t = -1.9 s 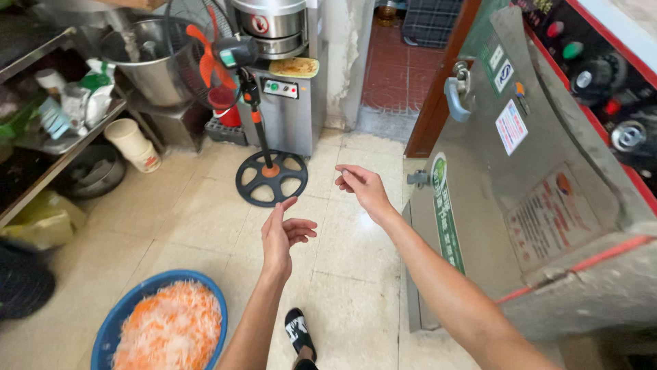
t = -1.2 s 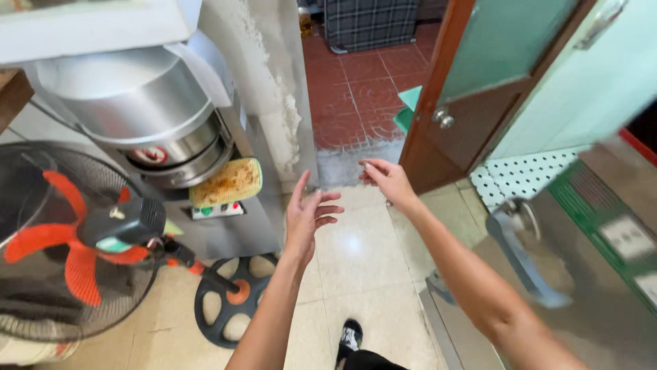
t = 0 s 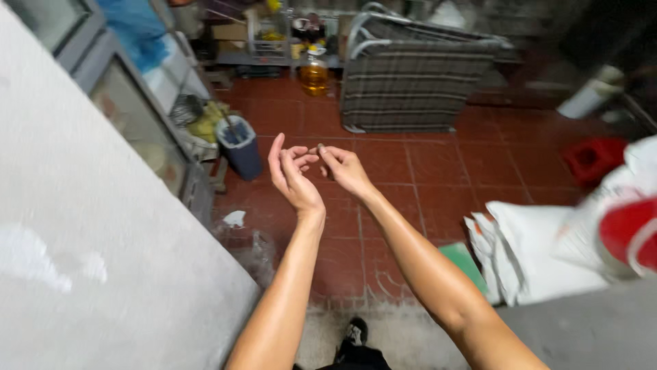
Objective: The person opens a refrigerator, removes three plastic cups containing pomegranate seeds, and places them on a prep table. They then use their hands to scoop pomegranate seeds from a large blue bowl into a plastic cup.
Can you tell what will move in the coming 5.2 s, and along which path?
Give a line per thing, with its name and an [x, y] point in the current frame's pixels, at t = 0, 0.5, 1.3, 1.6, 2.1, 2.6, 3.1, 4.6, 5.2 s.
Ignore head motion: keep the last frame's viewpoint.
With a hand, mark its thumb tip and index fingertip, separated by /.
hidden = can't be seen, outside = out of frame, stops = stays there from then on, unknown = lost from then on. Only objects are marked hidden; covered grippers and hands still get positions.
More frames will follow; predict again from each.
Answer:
upper glass refrigerator door: [51, 23] [51, 23] outside outside outside outside [141, 4] stops
left hand: [285, 154]/[282, 134] [109, 112]/[105, 104] outside outside [80, 47]/[19, 50] [26, 72]/outside outside outside outside
right hand: [322, 149]/[312, 155] [212, 93]/[204, 104] [104, 51]/[97, 68] [109, 28]/[92, 37] outside outside outside outside outside

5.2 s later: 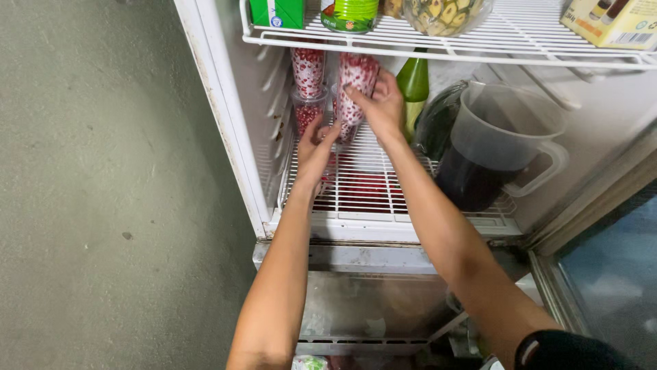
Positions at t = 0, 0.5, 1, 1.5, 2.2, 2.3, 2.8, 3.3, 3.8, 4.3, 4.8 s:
upper glass refrigerator door: [611, 277] [611, 277] [611, 277] [611, 277] [611, 277] [611, 277] [611, 277] outside outside outside hidden
lidded plastic cup of pomegranate seeds: [355, 87] [298, 162] [289, 170] [329, 194] [305, 221] [306, 231] outside outside outside outside hidden
lidded plastic cup of pomegranate seeds: [308, 71] [306, 66] [326, 91] [313, 142] [285, 169] [288, 179] [303, 345] outside outside hidden hidden
lidded plastic cup of pomegranate seeds: [345, 131] [345, 131] [345, 131] [345, 131] [354, 114] [357, 128] [433, 314] hidden hidden outside outside
left hand: [338, 125]/[321, 114] [317, 163]/[298, 146] [309, 177]/[299, 157] [342, 215]/[333, 175] [323, 243]/[305, 196] [327, 253]/[316, 213] outside/[343, 352] outside outside unknown
right hand: [349, 93]/[373, 69] [304, 76]/[334, 49] [313, 107]/[339, 75] [355, 142]/[318, 155] [337, 126]/[365, 109] [338, 141]/[362, 119] [412, 345]/[432, 292] unknown

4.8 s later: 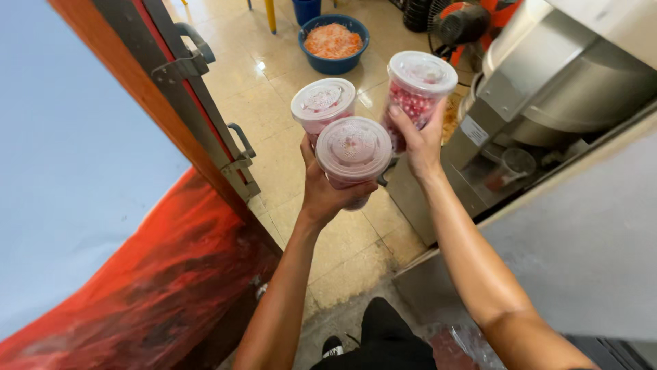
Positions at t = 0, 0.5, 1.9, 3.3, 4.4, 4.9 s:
lidded plastic cup of pomegranate seeds: [353, 161] [302, 2] outside outside outside outside
lidded plastic cup of pomegranate seeds: [323, 108] outside outside outside outside outside
lidded plastic cup of pomegranate seeds: [415, 98] outside outside outside outside outside
left hand: [377, 187]/[340, 133] [323, 15]/outside outside outside outside outside
right hand: [395, 109]/[425, 78] outside outside outside outside outside

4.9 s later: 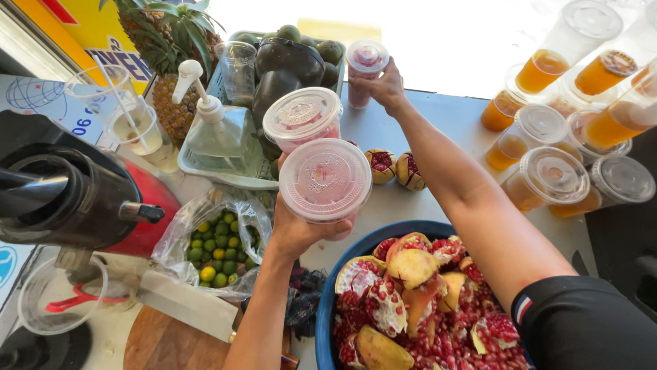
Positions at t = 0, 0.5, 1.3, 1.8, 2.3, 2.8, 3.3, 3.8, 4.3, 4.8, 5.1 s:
lidded plastic cup of pomegranate seeds: [325, 188] [355, 160] [367, 150] [383, 118] [457, 85] [450, 82] [450, 82] hidden hidden hidden hidden
lidded plastic cup of pomegranate seeds: [304, 120] [341, 96] [405, 77] [404, 72] [404, 72] [404, 72] [404, 72] hidden hidden hidden hidden
left hand: [352, 227]/[314, 157] [374, 193]/[347, 131] [383, 183]/[377, 152] [408, 139]/[383, 111] [411, 135]/[399, 114] [379, 151]/[374, 137] [587, 233]/[584, 208] outside unknown
right hand: [351, 82]/[375, 58] [386, 114]/[384, 100] [392, 99]/[414, 71] [416, 143]/[402, 115] [436, 106]/[444, 94] [428, 108]/[460, 85] [572, 232]/[550, 224] outside unknown

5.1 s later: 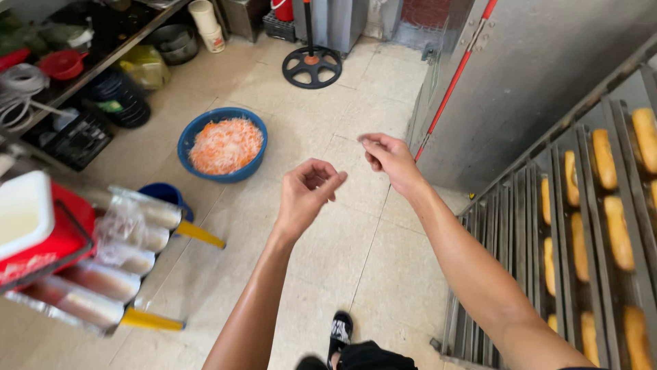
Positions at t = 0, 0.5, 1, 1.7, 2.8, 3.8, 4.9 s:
left hand: [342, 176]/[335, 176] [309, 0]/outside outside outside outside outside outside
right hand: [364, 144]/[358, 143] outside outside outside outside outside outside

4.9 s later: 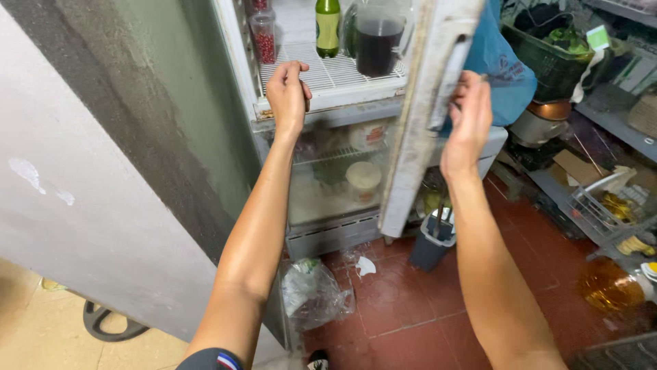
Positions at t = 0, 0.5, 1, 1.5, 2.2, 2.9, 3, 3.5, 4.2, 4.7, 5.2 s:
upper glass refrigerator door: [431, 98] [537, 76] [459, 106] stops
lidded plastic cup of pomegranate seeds: [264, 38] [264, 38] [264, 38] [264, 38] [278, 48] [270, 46] [269, 45] [283, 57] [275, 69] [279, 94] [334, 138]
lidded plastic cup of pomegranate seeds: [259, 5] [259, 5] [259, 5] [259, 5] [259, 5] outside outside [273, 27] [264, 35] [290, 66] [359, 115]
lidded plastic cup of pomegranate seeds: hidden hidden hidden hidden [261, 16] [261, 16] [261, 16] [261, 16] [266, 27] [312, 51] [420, 111]
left hand: [293, 60]/[306, 68] [332, 60]/[344, 66] [286, 65]/[272, 51] [283, 55]/[270, 46] [293, 47]/[264, 40] [284, 39]/[270, 34] [284, 41]/[270, 33] [293, 59]/[286, 47] [285, 66]/[274, 56] [285, 95]/[280, 81] [333, 148]/[338, 127]
right hand: [478, 86]/[457, 75] [574, 119]/[621, 89] [310, 80]/[311, 70] [268, 52]/[280, 38] [292, 36]/[277, 39] outside [267, 10]/outside [293, 27]/[278, 37] [260, 29]/[267, 14] [314, 50]/[308, 40] [427, 121]/[415, 103]

